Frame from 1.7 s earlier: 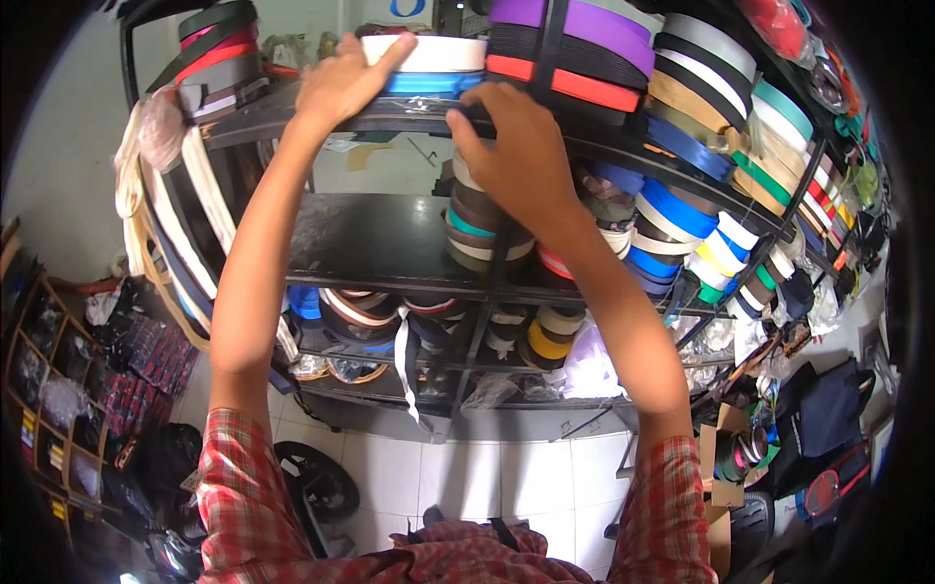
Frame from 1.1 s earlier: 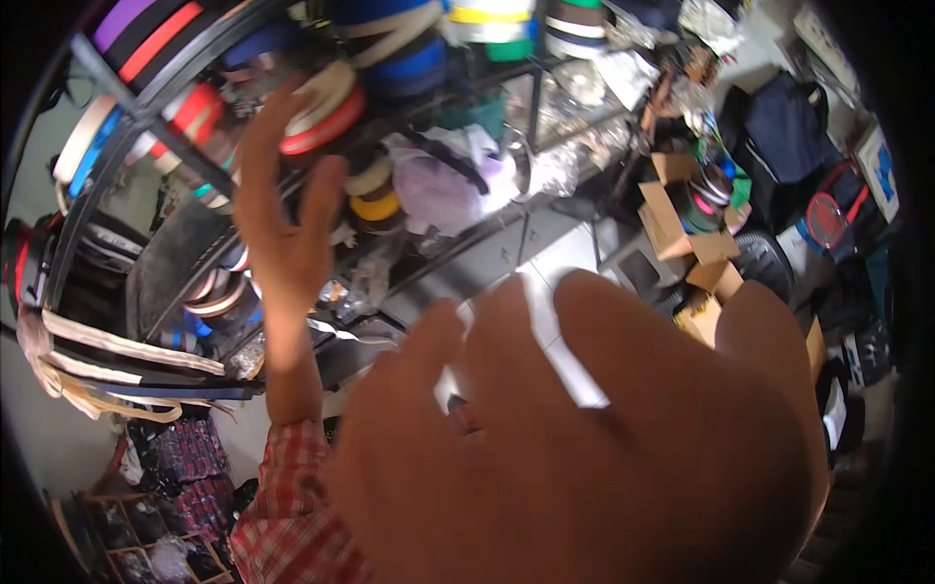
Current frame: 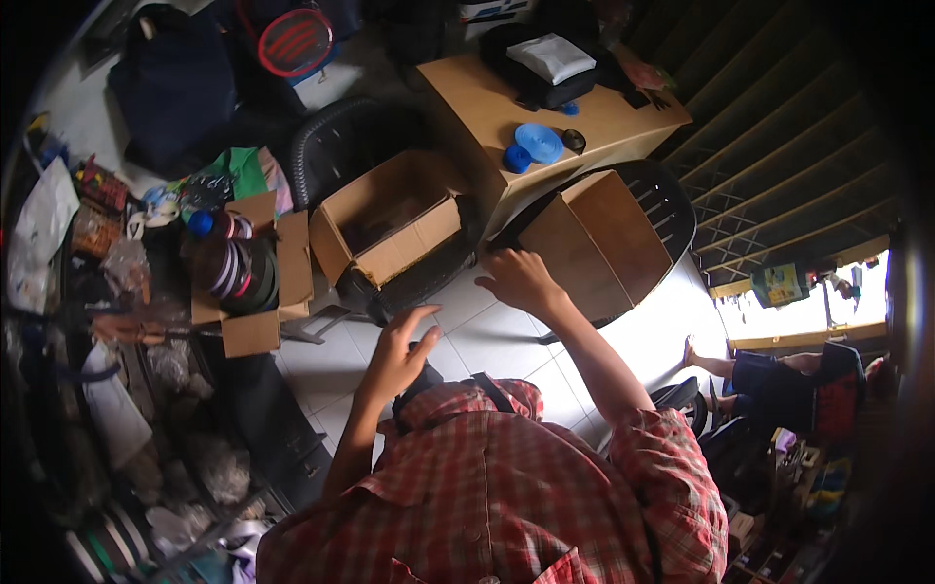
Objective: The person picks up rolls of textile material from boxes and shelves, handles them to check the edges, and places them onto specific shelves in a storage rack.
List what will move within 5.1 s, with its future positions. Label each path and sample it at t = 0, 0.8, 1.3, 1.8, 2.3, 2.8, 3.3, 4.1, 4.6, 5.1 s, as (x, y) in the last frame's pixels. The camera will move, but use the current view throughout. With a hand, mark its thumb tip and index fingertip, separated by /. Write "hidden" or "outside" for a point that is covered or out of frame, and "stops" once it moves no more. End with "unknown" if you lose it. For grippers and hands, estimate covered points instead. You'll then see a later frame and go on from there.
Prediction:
large light blue webbing roll: (538, 143) (538, 143) (541, 153) (555, 139) (507, 104) (422, 195) (411, 429) outside outside hidden
small royal blue webbing roll: (517, 159) (517, 159) (502, 146) (497, 133) stops
left hand: (436, 330)/(434, 310) (516, 193)/(509, 173) (505, 166)/(497, 136) (522, 142)/(513, 147) (483, 117)/(471, 118) (386, 213)/(371, 217) (406, 436)/(377, 447) outside outside unknown
right hand: (477, 283)/(488, 271) (543, 170)/(556, 182) (538, 175)/(557, 185) (557, 163)/(555, 165) (501, 108)/(492, 109) (419, 184)/(406, 186) (409, 395)/(372, 390) outside outside outside

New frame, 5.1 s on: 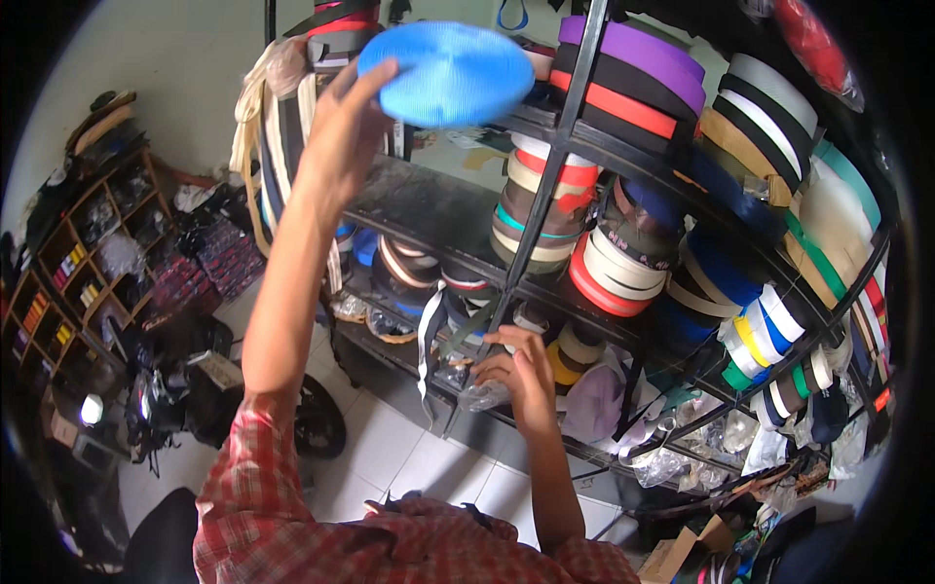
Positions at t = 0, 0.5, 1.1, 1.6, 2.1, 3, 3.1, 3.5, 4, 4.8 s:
large light blue webbing roll: (446, 73) (500, 29) (493, 35) (599, 92) stops
left hand: (393, 68)/(393, 57) outside/(466, 2) (490, 34)/(464, 46) (515, 283)/(514, 264) outside outside outside outside outside outside
right hand: (519, 348)/(502, 330) (497, 342)/(483, 338) (482, 351)/(466, 351) (570, 449)/(556, 445) outside outside outside unknown

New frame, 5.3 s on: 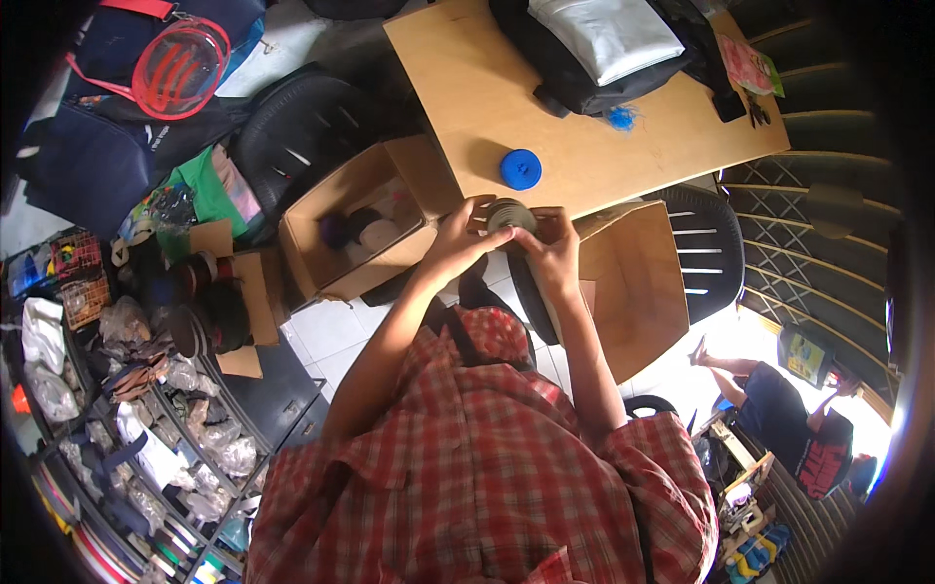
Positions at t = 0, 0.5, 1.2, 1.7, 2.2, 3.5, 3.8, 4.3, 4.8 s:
small royal blue webbing roll: (520, 169) (520, 169) (520, 169) hidden hidden (280, 472) (251, 516) (138, 537) (141, 522)
small olive green webbing roll: (510, 222) (444, 220) (464, 203) (520, 169) (524, 160) (269, 469) (238, 515) (134, 543) (137, 529)
left hand: (506, 232)/(490, 205) (452, 217)/(443, 198) (444, 206)/(449, 209) (449, 231)/(459, 227) (418, 271)/(428, 268) (270, 484)/(273, 458) (244, 529)/(245, 504) (204, 530)/(199, 513) (171, 558)/(168, 570)
right hand: (516, 228)/(531, 213) (506, 221)/(491, 200) (468, 226)/(492, 193) (508, 185)/(541, 158) (513, 158)/(542, 140) (291, 463)/(249, 449) (260, 513)/(218, 507) (143, 541)/(124, 539) (143, 523)/(124, 528)

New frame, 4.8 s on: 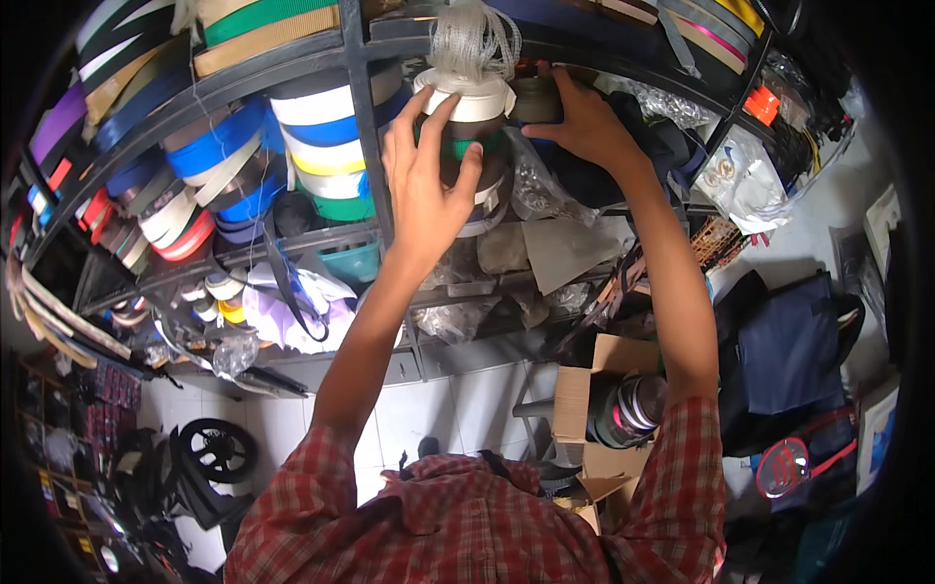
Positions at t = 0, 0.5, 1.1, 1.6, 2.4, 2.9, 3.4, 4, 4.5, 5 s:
small royal blue webbing roll: (538, 127) (561, 128) (561, 128) hidden hidden hidden hidden hidden hidden hidden
white webbing roll: (588, 523) (588, 523) (588, 523) (588, 523) (562, 513) (578, 516) outside outside outside outside
left hand: (476, 152)/(462, 106) (485, 183)/(459, 130) (595, 490)/(604, 485) (602, 536)/(602, 537) (559, 509)/(572, 510) (571, 515)/(583, 510) (615, 580)/(628, 580) outside outside outside
right hand: (533, 130)/(553, 70) (558, 153)/(590, 83) (605, 524)/(615, 519) outside outside outside outside outside outside outside

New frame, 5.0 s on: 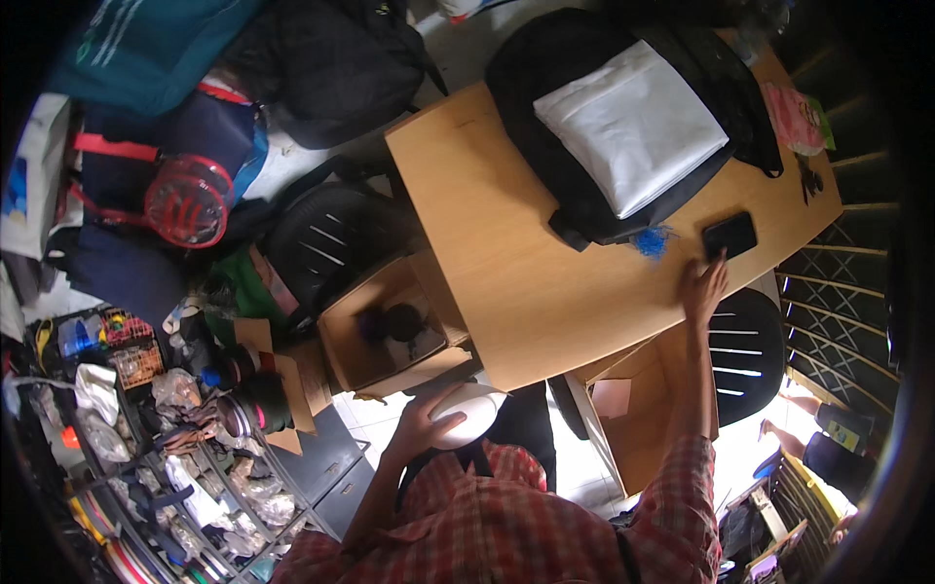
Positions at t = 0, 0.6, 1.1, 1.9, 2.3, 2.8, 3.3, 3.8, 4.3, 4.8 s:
white webbing roll: (463, 416) (405, 431) (408, 435) (293, 442) (292, 447) (315, 463) (353, 443) (387, 424) (407, 449) (397, 447)
black smartphone: (728, 237) (511, 273) (510, 203) (524, 210) stops
left hand: (463, 418)/(457, 384) (409, 431)/(398, 398) (411, 436)/(393, 404) (285, 433)/(276, 411) (280, 441)/(276, 420) (297, 447)/(303, 432) (338, 426)/(342, 412) (381, 411)/(384, 403) (402, 442)/(403, 436) (387, 440)/(389, 434)
right hand: (695, 262)/(719, 251) (517, 315)/(526, 298) (501, 225)/(520, 209) (298, 432)/(295, 407) (307, 449)/(305, 425) (314, 452)/(311, 432) (352, 427)/(353, 408) (416, 327)/(423, 315) (408, 323)/(410, 305) (415, 327)/(421, 310)

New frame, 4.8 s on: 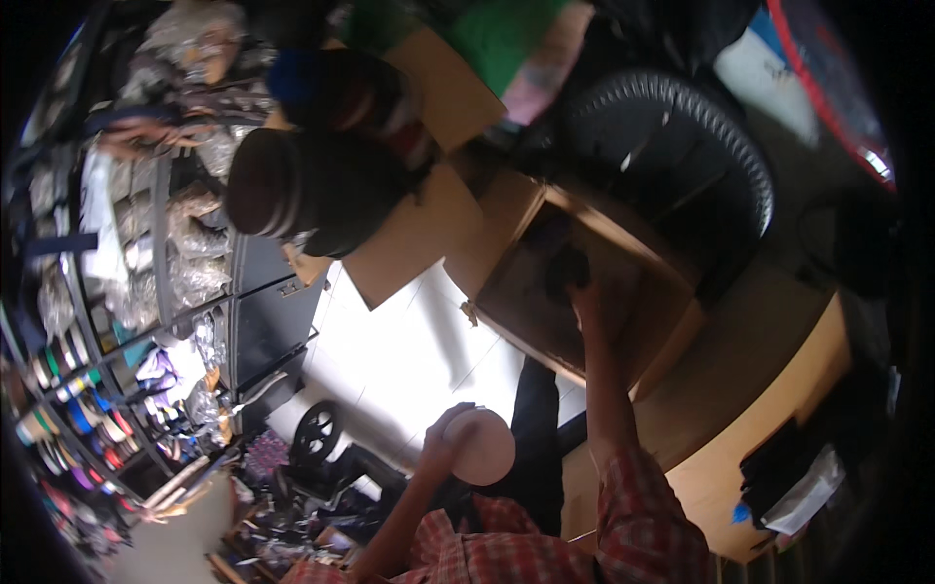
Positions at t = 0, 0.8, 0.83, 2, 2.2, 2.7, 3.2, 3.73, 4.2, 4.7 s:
white webbing roll: (478, 447) (316, 491) (311, 494) (205, 498) (197, 485) (201, 474) (200, 471) (168, 501) (164, 494) (126, 508)
dark navy webbing roll: (567, 272) (317, 450) (304, 462) (185, 501) (161, 495) (98, 489) (96, 478) hidden hidden hidden
left hand: (472, 426)/(469, 409) (293, 488)/(295, 471) (290, 491)/(290, 474) (199, 506)/(196, 496) (198, 495)/(195, 485) (199, 480)/(198, 471) (197, 476)/(196, 466) (165, 498)/(158, 495) (164, 501)/(159, 489) (133, 506)/(130, 514)
right hand: (564, 284)/(581, 273) (319, 455)/(297, 434) (300, 468)/(282, 445) (192, 498)/(180, 510) (163, 500)/(154, 498) (107, 494)/(99, 497) (103, 492)/(92, 483) (161, 498)/(156, 500) (158, 491)/(150, 488) (116, 510)/(112, 501)

